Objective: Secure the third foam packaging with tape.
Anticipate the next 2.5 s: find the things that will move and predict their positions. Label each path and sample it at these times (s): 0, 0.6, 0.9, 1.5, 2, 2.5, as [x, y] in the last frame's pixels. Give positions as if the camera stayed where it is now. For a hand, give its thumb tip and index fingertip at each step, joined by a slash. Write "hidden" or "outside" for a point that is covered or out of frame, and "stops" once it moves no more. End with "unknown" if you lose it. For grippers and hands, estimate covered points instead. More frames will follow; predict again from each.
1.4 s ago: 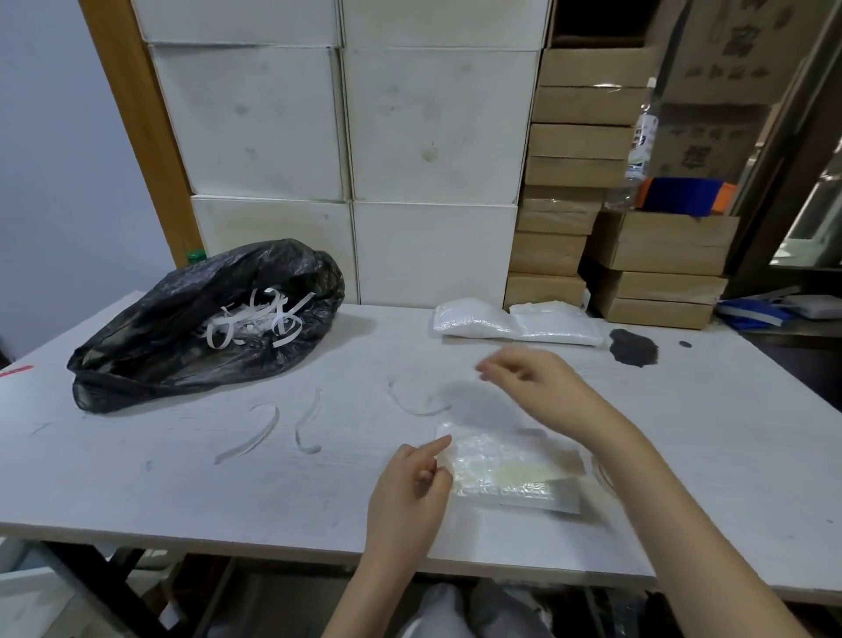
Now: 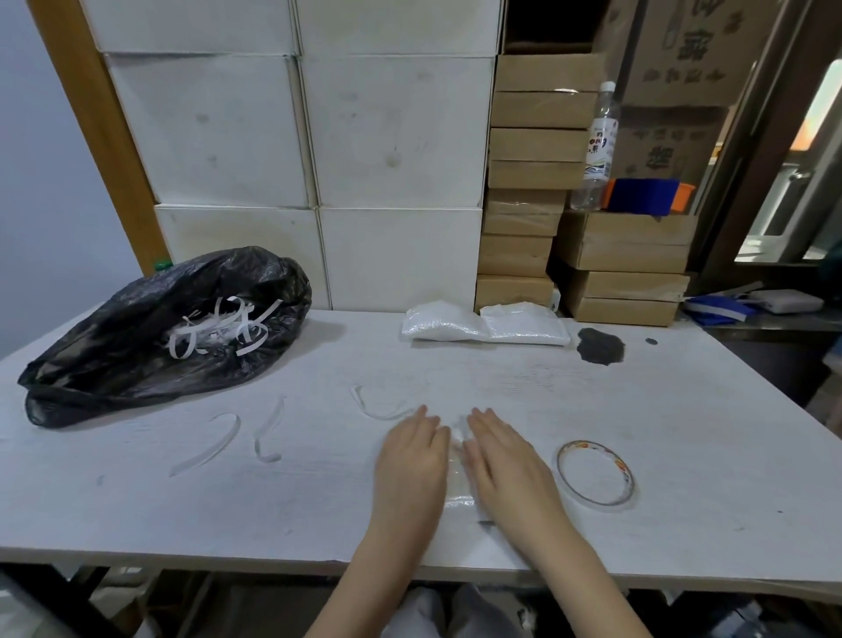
white foam package: [457, 476] [460, 481] [463, 484] [477, 395] [389, 367] [351, 338]
left hand: [438, 457]/[446, 453] [453, 471]/[440, 416] [461, 452]/[438, 432] [458, 400]/[466, 365] [367, 368]/[378, 345] [341, 339]/[343, 329]
right hand: [459, 436]/[464, 416] [459, 461]/[477, 415] [471, 452]/[482, 416] [489, 408]/[498, 376] [397, 376]/[407, 352] [360, 348]/[363, 326]

